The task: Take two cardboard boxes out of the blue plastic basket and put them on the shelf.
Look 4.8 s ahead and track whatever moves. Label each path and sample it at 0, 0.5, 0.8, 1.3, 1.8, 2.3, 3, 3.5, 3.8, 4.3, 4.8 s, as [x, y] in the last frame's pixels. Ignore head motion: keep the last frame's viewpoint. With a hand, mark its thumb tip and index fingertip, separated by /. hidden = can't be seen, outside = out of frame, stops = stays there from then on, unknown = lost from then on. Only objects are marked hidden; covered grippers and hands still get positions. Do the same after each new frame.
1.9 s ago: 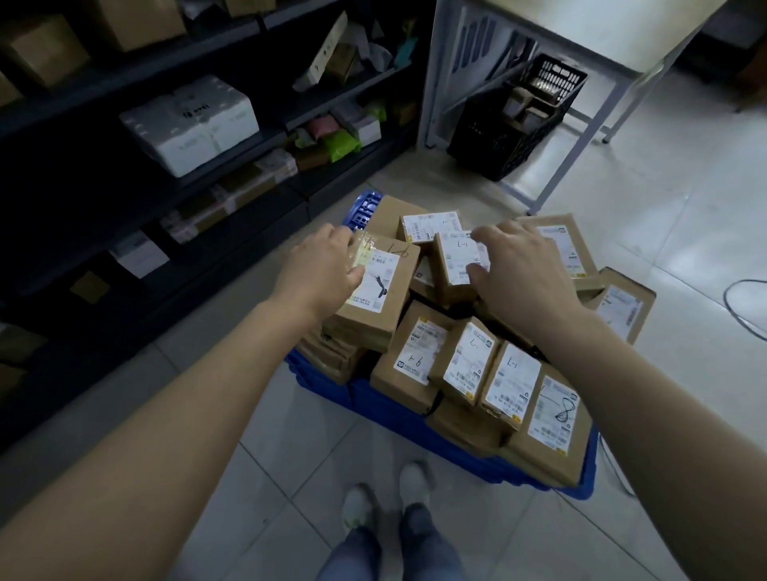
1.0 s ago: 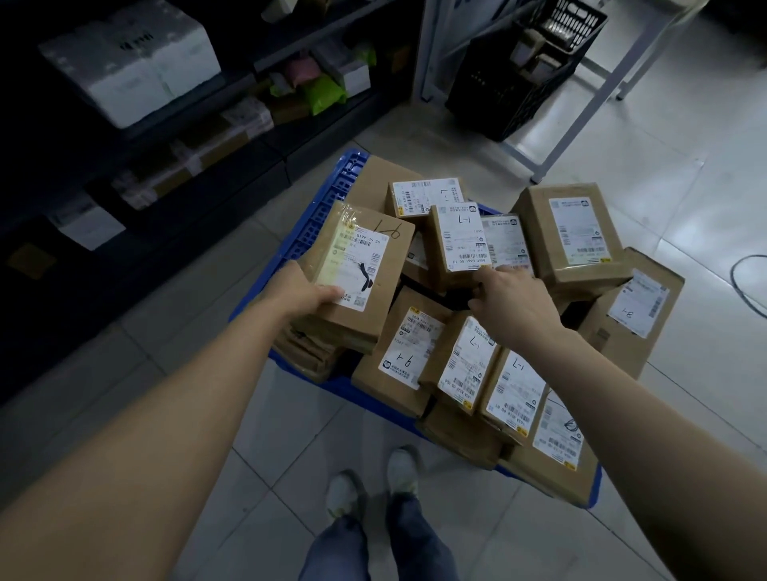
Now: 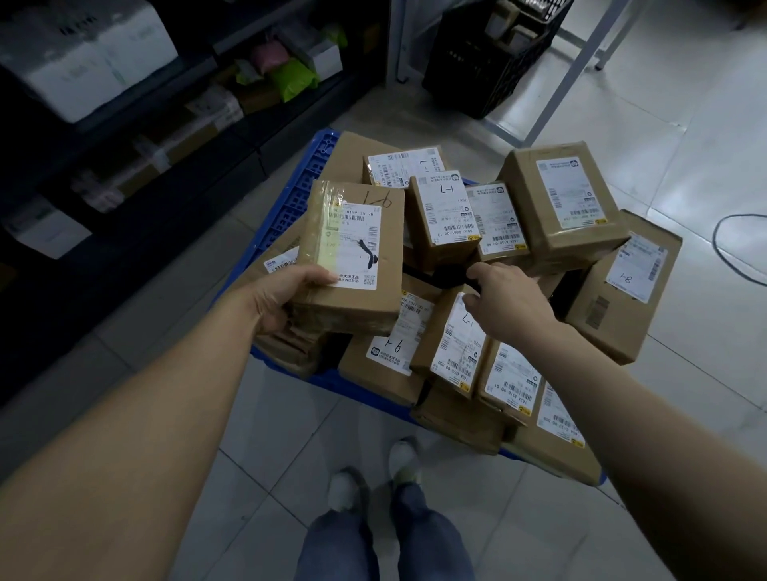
larger taped cardboard box marked 1-6: [351, 254] [358, 252] [371, 251] [385, 244] [371, 233] [358, 234] [355, 237] [341, 205] [259, 118] outside hidden
small cardboard box marked 1-7: [443, 217] [443, 217] [443, 217] [443, 217] [445, 216] [429, 218] [423, 217] [448, 169] [423, 56] outside hidden
left hand: [341, 280]/[342, 281] [346, 270]/[347, 265] [342, 261]/[347, 262] [362, 254]/[362, 256] [346, 243]/[356, 248] [334, 245]/[341, 244] [327, 246]/[338, 247] [310, 216]/[328, 221] [209, 138]/[244, 154] unknown
right hand: [467, 288]/[469, 274] [463, 269]/[462, 260] [478, 260]/[468, 242] [478, 250]/[491, 238] [449, 218]/[458, 232] [420, 235]/[437, 231] [424, 234]/[433, 240] [459, 177]/[463, 188] [434, 41]/[482, 82] outside unknown

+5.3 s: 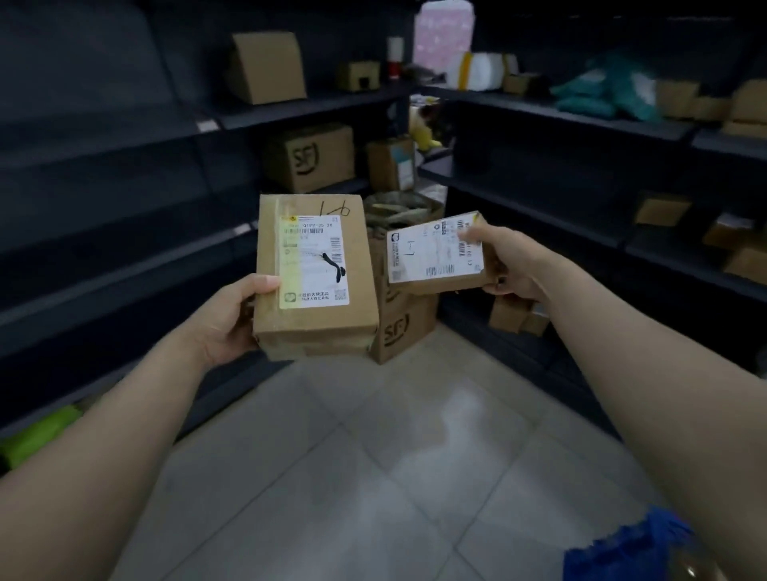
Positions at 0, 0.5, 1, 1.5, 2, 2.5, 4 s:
larger taped cardboard box marked 1-6: [315, 274] [105, 284] outside outside outside outside outside
small cardboard box marked 1-7: [437, 253] [245, 238] [96, 250] outside outside outside outside
left hand: [283, 279]/[299, 279] [52, 293]/[86, 293] outside outside outside outside outside
right hand: [459, 239]/[457, 245] [253, 205]/[259, 212] [84, 208]/[93, 218] outside outside outside outside

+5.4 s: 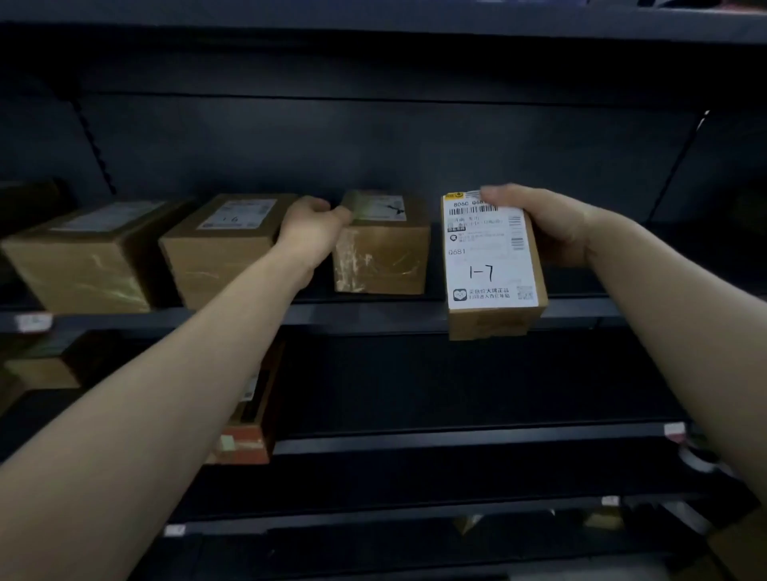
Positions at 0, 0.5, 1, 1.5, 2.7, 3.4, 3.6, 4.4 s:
small cardboard box marked 1-7: [491, 261] [418, 345] [296, 416] [220, 474] [310, 398] [320, 388] [319, 386] [322, 382]
left hand: [348, 207]/[330, 203] [311, 286]/[299, 270] [168, 384]/[173, 373] [144, 505]/[152, 495] [250, 431]/[258, 426] [280, 428]/[278, 423] [287, 432]/[284, 429] [288, 431]/[289, 428]
right hand: [476, 193]/[467, 226] [391, 271]/[384, 296] [273, 348]/[279, 367] [213, 406]/[239, 417] [308, 356]/[311, 373] [321, 354]/[321, 372] [319, 353]/[320, 369] [335, 345]/[347, 353]

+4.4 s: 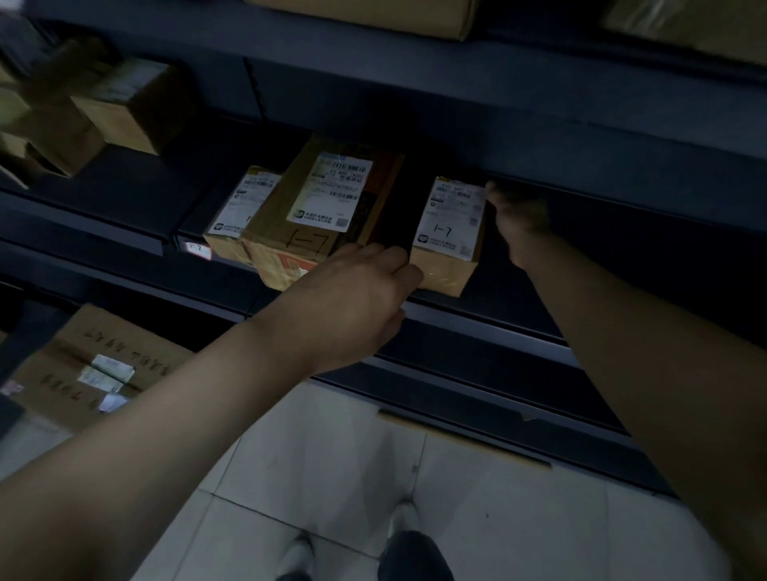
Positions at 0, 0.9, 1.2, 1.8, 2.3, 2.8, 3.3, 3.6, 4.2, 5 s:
small cardboard box marked 1-7: [449, 232] [353, 360] hidden hidden hidden hidden hidden hidden hidden hidden

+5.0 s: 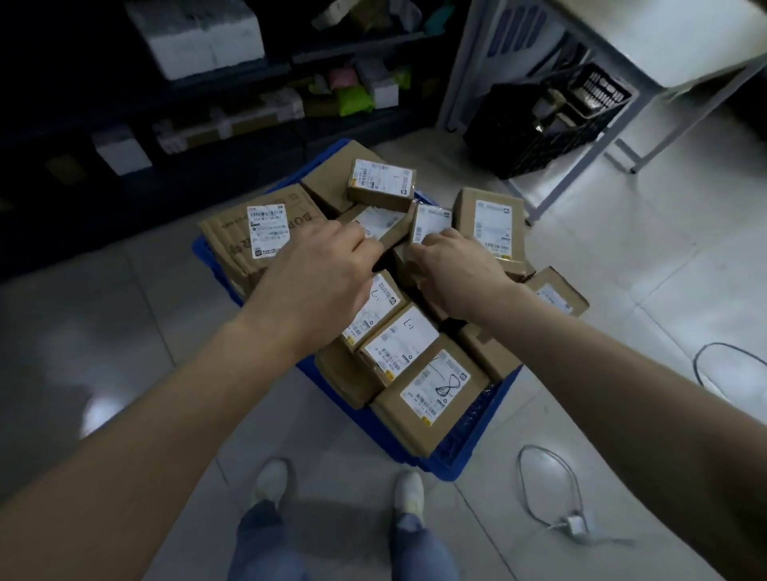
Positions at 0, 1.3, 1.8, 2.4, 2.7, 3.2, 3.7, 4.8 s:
small cardboard box with white label: [373, 308] [373, 308] [362, 309] [354, 298] [372, 278] [388, 281] [387, 255] hidden
small flat cardboard box marked 1-7: [399, 343] [399, 343] [399, 343] [399, 343] [399, 343] [402, 338] [368, 322] outside
left hand: [365, 277]/[368, 258] [400, 349]/[387, 331] [404, 367]/[390, 350] [397, 363]/[385, 349] [406, 362]/[387, 340] [408, 378]/[372, 331] [396, 362]/[340, 334] unknown
right hand: [419, 271]/[403, 245] [391, 315]/[350, 288] [387, 314]/[349, 282] [371, 309]/[350, 275] [385, 291]/[369, 251] [402, 292]/[393, 254] [400, 268]/[397, 226] outside

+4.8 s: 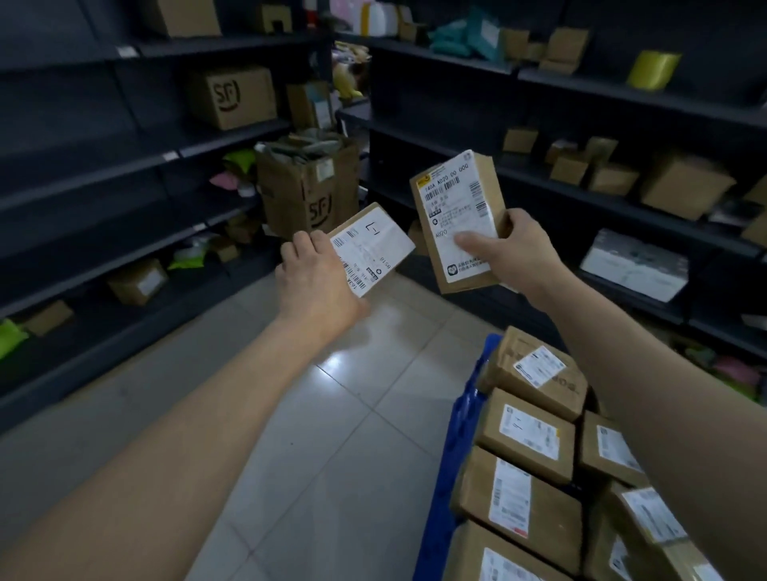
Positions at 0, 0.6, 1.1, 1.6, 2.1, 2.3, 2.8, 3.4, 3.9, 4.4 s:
small cardboard box with white label: [460, 222] [236, 147] [99, 117] [22, 104] outside outside outside outside outside outside
small flat cardboard box marked 1-7: [368, 248] [116, 151] outside outside outside outside outside outside outside outside
left hand: [366, 296]/[318, 234] [143, 205]/[60, 141] outside outside outside outside outside outside outside outside
right hand: [457, 233]/[483, 218] [222, 151]/[257, 150] [90, 114]/[116, 122] [13, 98]/[34, 110] outside outside outside outside outside outside

